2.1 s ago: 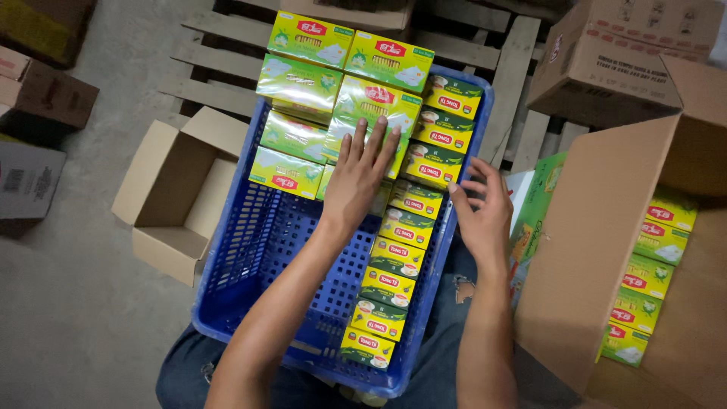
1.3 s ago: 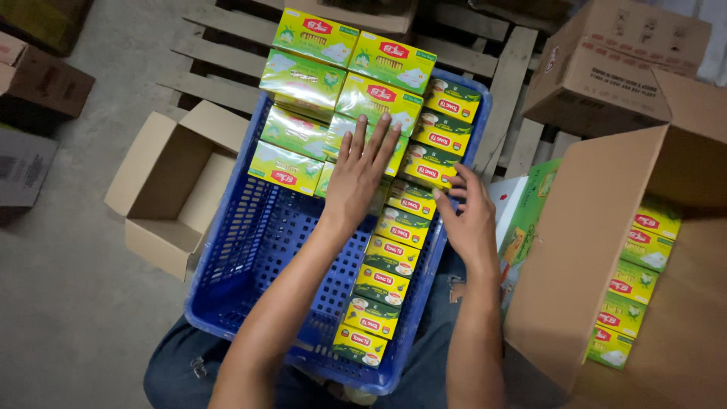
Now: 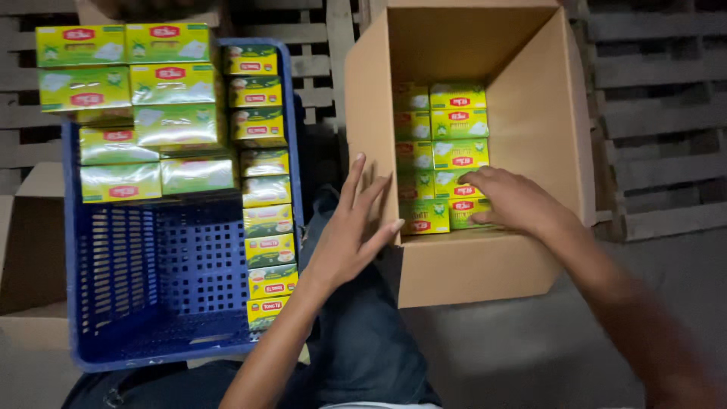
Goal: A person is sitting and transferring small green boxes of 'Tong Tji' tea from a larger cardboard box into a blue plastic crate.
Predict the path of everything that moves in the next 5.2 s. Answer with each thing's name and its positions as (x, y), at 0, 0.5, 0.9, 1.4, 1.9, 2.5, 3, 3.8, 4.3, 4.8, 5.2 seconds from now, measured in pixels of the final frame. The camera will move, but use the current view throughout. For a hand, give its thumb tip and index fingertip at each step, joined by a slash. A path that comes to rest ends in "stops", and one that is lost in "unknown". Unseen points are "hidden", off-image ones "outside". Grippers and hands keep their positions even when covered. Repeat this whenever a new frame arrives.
green and yellow tea box: (424, 217) (418, 217) (418, 213) (429, 194) (458, 160) (345, 135) (205, 247) (83, 161) (79, 144) (94, 135) (96, 133)
left hand: (400, 223)/(393, 178) (405, 216)/(398, 167) (410, 218)/(400, 167) (411, 216)/(403, 167) (397, 215)/(389, 168) (300, 233)/(271, 191) (235, 266)/(198, 217) (107, 177)/(84, 137) (100, 168)/(75, 104) (110, 159)/(103, 95) (115, 155)/(103, 95)
right hand: (474, 219)/(465, 181) (442, 231)/(426, 190) (446, 225)/(428, 191) (463, 210)/(441, 172) (489, 185)/(490, 137) (418, 171)/(396, 85) (245, 264)/(211, 210) (211, 196)/(206, 173) (207, 182)/(206, 163) (158, 162)/(146, 93) (179, 153)/(147, 94)

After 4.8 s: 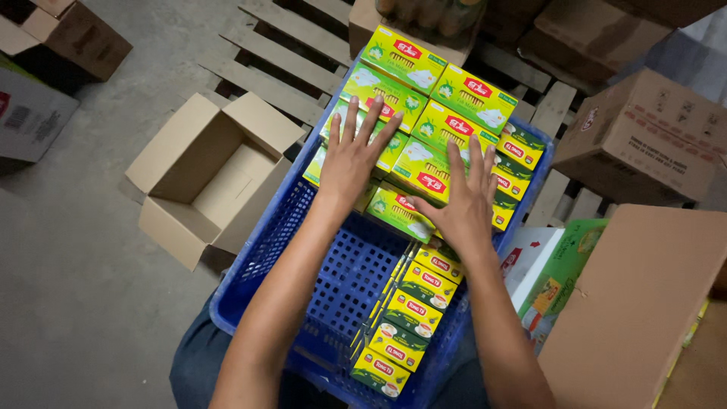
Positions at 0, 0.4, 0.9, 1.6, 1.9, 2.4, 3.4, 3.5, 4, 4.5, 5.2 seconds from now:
left hand: (354, 158)/(401, 114) (361, 157)/(401, 114) (362, 156)/(403, 115) (361, 154)/(400, 114) (372, 146)/(399, 111) (363, 163)/(402, 110) (355, 184)/(388, 160) (356, 183)/(389, 162) (339, 198)/(378, 196) (350, 191)/(380, 184) (355, 207)/(345, 170)
right hand: (410, 199)/(450, 142) (416, 191)/(442, 138) (414, 193)/(443, 138) (420, 197)/(442, 140) (423, 196)/(443, 140) (419, 197)/(443, 140) (398, 230)/(410, 153) (402, 230)/(412, 152) (402, 226)/(414, 150) (398, 228)/(415, 151) (404, 231)/(421, 157)

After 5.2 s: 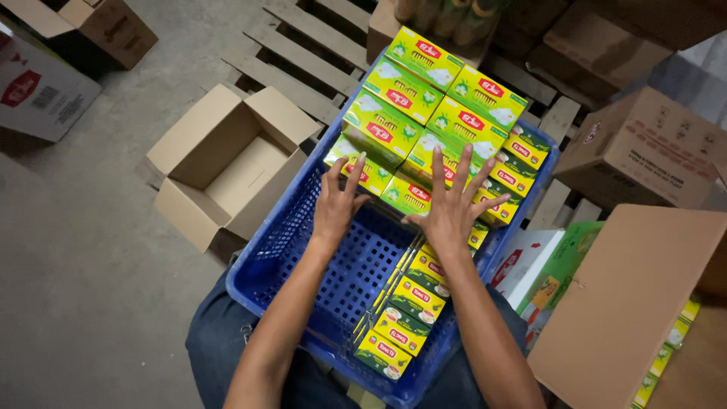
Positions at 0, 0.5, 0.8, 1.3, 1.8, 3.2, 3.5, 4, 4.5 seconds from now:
green and yellow tea box: hidden (669, 323) (669, 323) (669, 323) (669, 323) (669, 323) (669, 324) (686, 332) (693, 329)
left hand: (368, 196)/(363, 158) (372, 216)/(371, 193) (452, 254)/(473, 242) (661, 401)/(702, 376) (652, 382)/(699, 359) (647, 388)/(701, 359) (650, 390)/(695, 359) (646, 387)/(697, 360) (647, 383)/(697, 357)
right hand: (413, 220)/(436, 148) (426, 205)/(453, 178) (558, 366)/(569, 355) outside (656, 352)/(666, 326) (636, 335)/(645, 305) (626, 341)/(645, 295) (633, 343)/(654, 306) (657, 346)/(663, 295)

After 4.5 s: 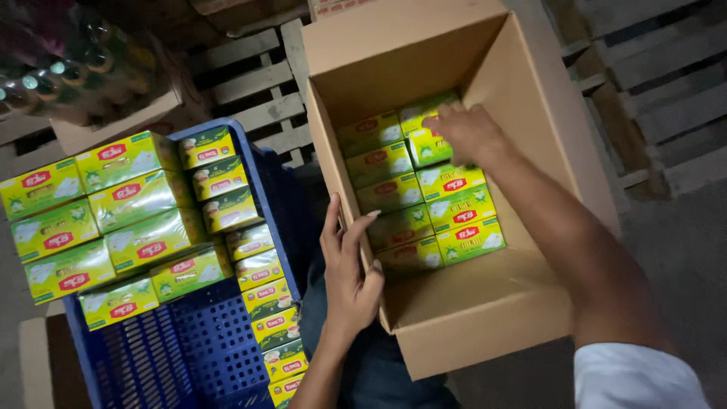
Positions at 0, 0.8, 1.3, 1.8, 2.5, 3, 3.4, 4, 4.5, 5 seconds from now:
green and yellow tea box: (441, 142) (372, 212) (204, 386) (133, 329) (156, 284) (147, 287) (143, 290) (158, 282) stops
left hand: (373, 267)/(375, 216) (328, 320)/(293, 275) (247, 378)/(180, 355) (157, 330)/(140, 305) (180, 291)/(173, 265) (168, 287)/(164, 265) (158, 286)/(143, 266) (173, 298)/(162, 262) (289, 271)/(259, 230) (377, 270)/(393, 236)
right hand: (461, 162)/(426, 124) (404, 242)/(377, 135) (251, 385)/(171, 346) (231, 313)/(217, 276) (232, 300)/(230, 266) (230, 304)/(228, 272) (232, 303)/(230, 275) (365, 345)/(366, 328) (473, 185)/(462, 158) (463, 187)/(441, 159)

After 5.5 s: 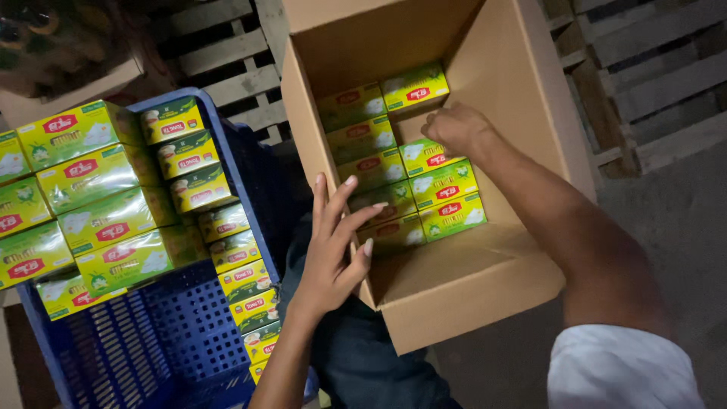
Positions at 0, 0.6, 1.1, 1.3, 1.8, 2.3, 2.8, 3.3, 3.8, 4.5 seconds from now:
green and yellow tea box: (429, 155) (424, 146) (425, 145) (429, 140) (399, 189) (179, 360) (70, 370) (43, 309) (39, 303) (41, 299)
left hand: (369, 241)/(381, 210) (373, 240)/(386, 209) (372, 238)/(384, 207) (366, 244)/(379, 212) (325, 300)/(279, 244) (212, 377)/(139, 350) (81, 381)/(34, 369) (60, 321)/(18, 299) (49, 308)/(25, 281) (44, 306)/(20, 280)
right hand: (449, 157)/(433, 134) (447, 161)/(418, 115) (451, 160)/(418, 118) (455, 158)/(430, 110) (438, 239)/(406, 127) (221, 391)/(116, 361) (139, 349)/(93, 316) (153, 288)/(94, 281) (153, 278)/(95, 279) (159, 281)/(100, 272)

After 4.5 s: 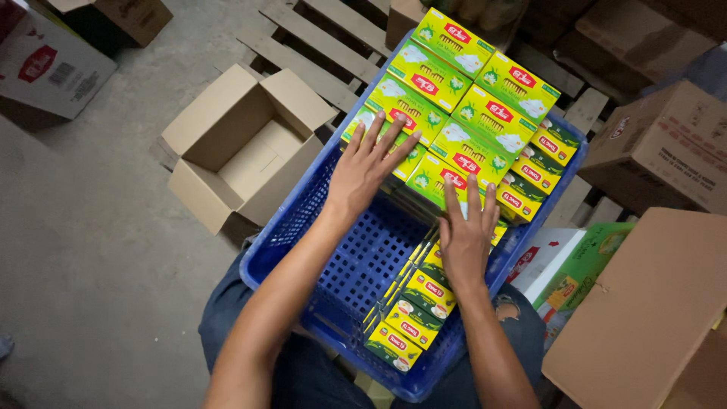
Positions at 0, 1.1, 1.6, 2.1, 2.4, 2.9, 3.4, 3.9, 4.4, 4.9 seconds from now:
green and yellow tea box: (651, 388) (651, 388) (651, 388) (651, 388) (651, 388) (651, 388) (624, 373) (598, 364) (616, 354) (678, 348)
left hand: (388, 154)/(421, 136) (390, 151)/(425, 126) (386, 196)/(427, 125) (440, 183)/(438, 136) (471, 232)/(477, 186) (678, 372)/(719, 346) (691, 385)/outside outside (721, 403)/outside (699, 388)/(715, 319)
right hand: (445, 217)/(447, 180) (449, 217)/(460, 177) (446, 218)/(459, 177) (432, 217)/(466, 181) (517, 305)/(536, 286) outside (644, 396)/(651, 360) (622, 391)/(620, 354) (641, 381)/(643, 339) (710, 367)/(715, 345)

